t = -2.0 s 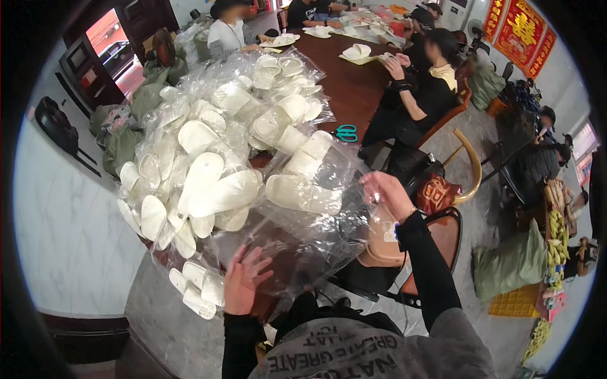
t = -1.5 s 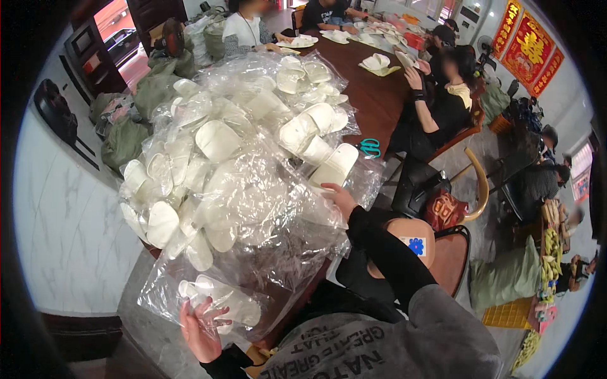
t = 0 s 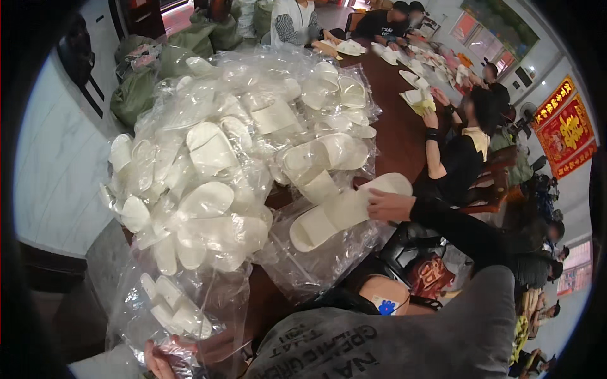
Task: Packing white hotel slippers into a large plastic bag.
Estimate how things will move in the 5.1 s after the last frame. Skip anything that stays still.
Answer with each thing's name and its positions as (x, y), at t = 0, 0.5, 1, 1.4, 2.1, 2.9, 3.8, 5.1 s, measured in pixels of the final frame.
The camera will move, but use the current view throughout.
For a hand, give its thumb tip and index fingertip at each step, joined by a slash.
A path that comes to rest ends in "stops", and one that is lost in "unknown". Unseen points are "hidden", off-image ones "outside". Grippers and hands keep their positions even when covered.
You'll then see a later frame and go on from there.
clear plastic bag: (180, 303) (190, 297) (195, 278) (211, 264) (329, 228) (327, 241) (323, 241) (310, 242)
pair of white slippers: (351, 210) (314, 228) (395, 144) (397, 138) stops
left hand: (156, 354)/(150, 338) (163, 347)/(153, 332) (215, 344)/(207, 324) (237, 313)/(232, 292) (272, 244)/(278, 232) (294, 263)/(285, 239) (285, 263)/(279, 239) (289, 270)/(276, 248)
right hand: (381, 218)/(377, 216) (345, 236)/(331, 232) (411, 162)/(409, 158) (351, 176)/(341, 165) (387, 198)/(384, 191) (383, 199)/(387, 192) (397, 322)/(400, 322) (417, 270)/(420, 271)

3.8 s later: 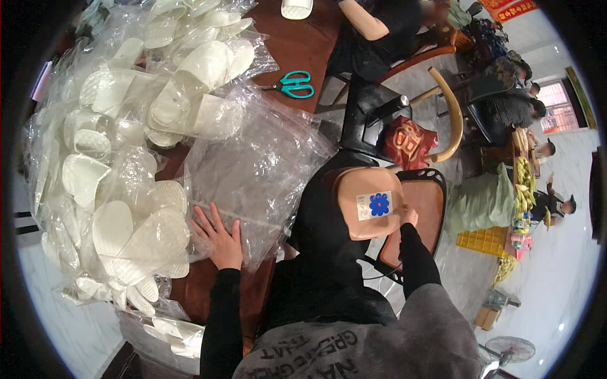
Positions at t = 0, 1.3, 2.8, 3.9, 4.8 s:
clear plastic bag: (251, 175) (238, 224) stops
left hand: (236, 221)/(211, 203) (245, 227)/(217, 213) (237, 227)/(212, 214) (291, 249)/(289, 249) (210, 238)/(205, 241)
right hand: (398, 208)/(402, 206) (390, 145)/(393, 144) (268, 183)/(246, 168) (268, 166)/(245, 150) (277, 166)/(261, 155)

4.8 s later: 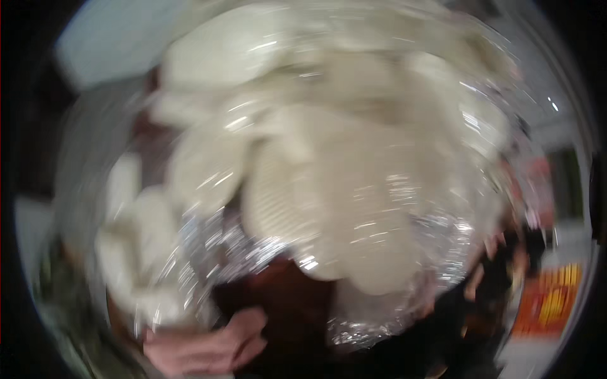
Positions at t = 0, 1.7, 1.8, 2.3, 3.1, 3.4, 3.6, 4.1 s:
pink towel: (204, 346) (204, 346) (204, 346) (197, 352) (328, 332) (343, 341) (345, 343) (358, 343)
open cardboard box: hidden (188, 338) (194, 350) outside stops
left hand: (260, 224)/(251, 216) (226, 325)/(228, 326) (226, 330)/(222, 328) (152, 370)/(140, 366) (327, 320)/(332, 300) (334, 327)/(341, 308) (333, 333)/(341, 313) (352, 334)/(357, 314)
right hand: (396, 290)/(397, 271) (413, 278)/(421, 257) (406, 278)/(414, 257) (394, 279)/(405, 258) (405, 278)/(408, 251) (413, 269)/(418, 254) (421, 269)/(424, 257) (441, 268)/(442, 257)

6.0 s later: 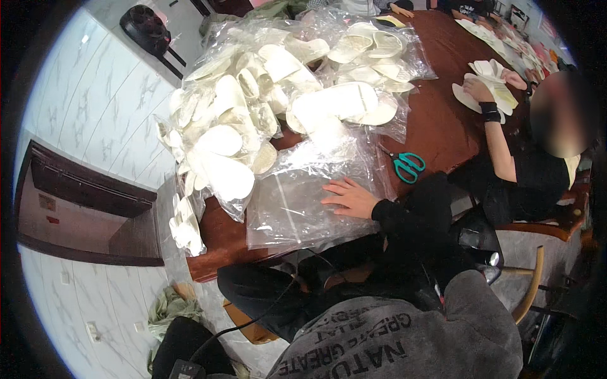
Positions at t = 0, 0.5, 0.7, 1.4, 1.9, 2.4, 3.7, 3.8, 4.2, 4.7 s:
pink towel: (252, 354) (278, 369) stops
clear plastic bag: (223, 163) (223, 163) (223, 163) (186, 144) (176, 134) (205, 202) (210, 194) (254, 188) (303, 188) (323, 183)
pair of white slippers: (223, 161) (223, 161) (223, 161) (188, 146) (192, 132) (219, 186) (218, 235) stops
left hand: (156, 342)/(173, 345) (185, 225)/(170, 204) (259, 207)/(229, 177) (165, 175)/(159, 164) (145, 161)/(147, 154) (175, 244)/(169, 236) (170, 209)/(176, 187) (218, 205)/(226, 190) (261, 212)/(259, 203) (274, 209)/(267, 203)
right hand: (337, 213)/(324, 202) (340, 211)/(327, 199) (344, 210)/(331, 197) (346, 207)/(333, 193) (348, 208)/(336, 193) (345, 207)/(332, 193) (343, 206)/(330, 192) (341, 207)/(329, 192) (343, 205)/(333, 190) (379, 163)/(375, 157)

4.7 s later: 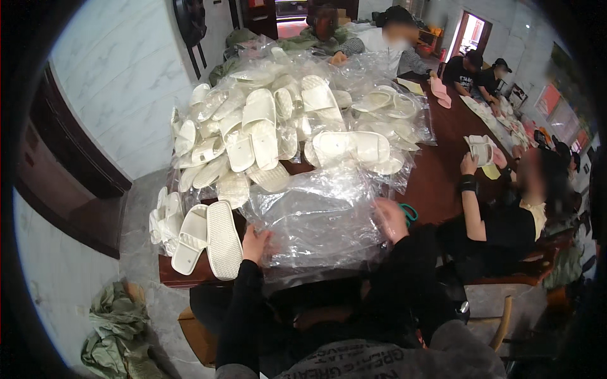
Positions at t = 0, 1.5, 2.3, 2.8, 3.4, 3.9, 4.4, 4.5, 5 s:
clear plastic bag: (321, 218) (304, 227) (303, 223) (315, 222) stops
pair of white slippers: (207, 239) (207, 239) (207, 239) (207, 239) (207, 239) (203, 237) (447, 174) (453, 159) (439, 150)
left hand: (268, 231)/(261, 224) (290, 247)/(276, 219) (293, 246)/(283, 224) (289, 245)/(276, 219) (288, 232)/(271, 216) (284, 235)/(272, 221) (282, 234)/(267, 219) stops
right hand: (380, 209)/(377, 202) (303, 231)/(295, 210) (311, 214)/(306, 195) (354, 243)/(350, 218) (279, 245)/(274, 232) (225, 233)/(223, 222) (463, 124)/(457, 130) (475, 120)/(472, 123) (388, 151)/(394, 149)

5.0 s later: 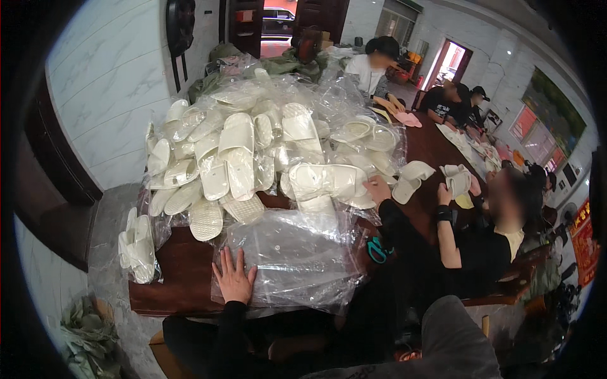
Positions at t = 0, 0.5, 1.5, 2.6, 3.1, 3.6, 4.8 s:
clear plastic bag: (330, 188) (403, 165) (275, 253) (287, 259) (291, 252) stops
pair of white slippers: (324, 187) (400, 180) (396, 217) (396, 217) hidden hidden hidden
bagged pair of white slippers: (365, 134) (365, 134) (365, 134) (365, 134) (361, 132) (389, 140) (391, 137)
left hand: (252, 270)/(236, 252) (254, 269)/(238, 250) (245, 273)/(233, 253) (259, 275)/(248, 255) (259, 276)/(247, 256) unknown
right hand: (360, 183)/(365, 181) (444, 113)/(446, 112) (248, 294)/(231, 293) (330, 210)/(329, 205) (390, 127)/(391, 129) (439, 91)/(433, 93) (412, 124)/(414, 127)

